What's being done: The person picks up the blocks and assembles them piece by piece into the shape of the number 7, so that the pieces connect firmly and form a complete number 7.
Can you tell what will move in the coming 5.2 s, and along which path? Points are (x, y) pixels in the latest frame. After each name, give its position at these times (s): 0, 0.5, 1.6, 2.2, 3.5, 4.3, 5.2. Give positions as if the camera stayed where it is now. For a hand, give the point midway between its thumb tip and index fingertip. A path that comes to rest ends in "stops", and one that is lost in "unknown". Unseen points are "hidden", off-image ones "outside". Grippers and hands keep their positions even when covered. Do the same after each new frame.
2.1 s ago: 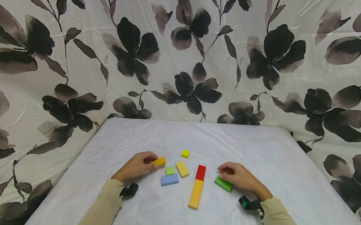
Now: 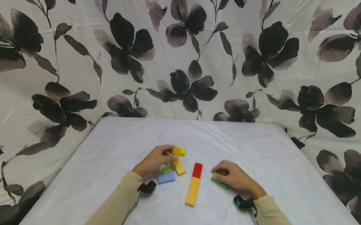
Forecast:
orange-yellow rectangular block: (176, 154) (181, 152) (186, 151) (188, 152) (195, 150) (197, 152) (199, 152)
left hand: (173, 151) (178, 148) (184, 148) (186, 149) (192, 145) (193, 146) (194, 147)

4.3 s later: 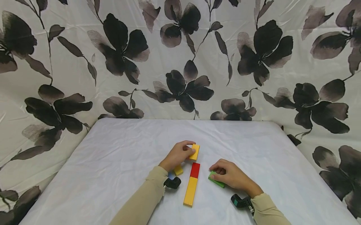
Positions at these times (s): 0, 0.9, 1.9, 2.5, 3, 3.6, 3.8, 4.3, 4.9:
left hand: (190, 146) (191, 147) (192, 148) (193, 150) (193, 151) stops

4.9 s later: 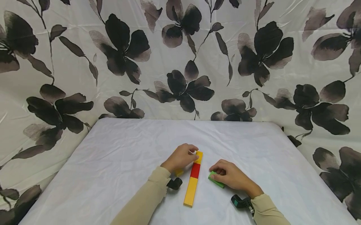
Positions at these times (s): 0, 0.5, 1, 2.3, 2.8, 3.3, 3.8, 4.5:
green rectangular block: (217, 179) (217, 179) (217, 179) (216, 177) (216, 177) (216, 175) (217, 173) (217, 170)
left hand: (193, 153) (187, 154) (178, 155) (162, 163) (161, 165) (160, 167) stops
right hand: (204, 173) (204, 173) (204, 174) (203, 172) (204, 170) (204, 168) (205, 165) (206, 162)

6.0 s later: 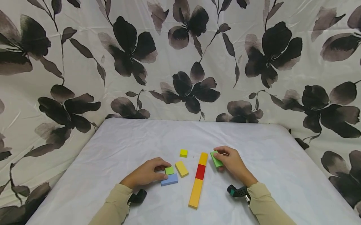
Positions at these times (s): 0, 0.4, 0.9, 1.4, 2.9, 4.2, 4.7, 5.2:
green rectangular block: (217, 159) (216, 156) (213, 155) (211, 152) (208, 146) stops
right hand: (208, 151) (207, 149) (205, 147) (204, 144) (205, 139) (203, 139) stops

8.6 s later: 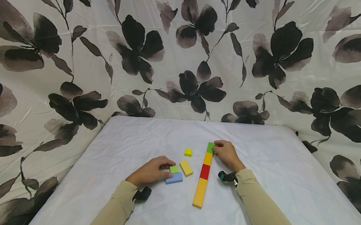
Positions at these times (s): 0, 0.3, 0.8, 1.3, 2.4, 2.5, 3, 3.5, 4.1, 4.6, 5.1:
small light green square block: (174, 169) (174, 169) (174, 169) (174, 169) (174, 169) (174, 169) (174, 169) (173, 169) (172, 169) (171, 167) (172, 162)
left hand: (170, 168) (170, 169) (170, 169) (170, 169) (170, 169) (170, 169) (170, 168) (170, 168) (169, 167) (168, 164) (171, 157)
right hand: (207, 144) (208, 144) (207, 144) (208, 145) (207, 157) (206, 159) (203, 163) (201, 167) (201, 169) stops

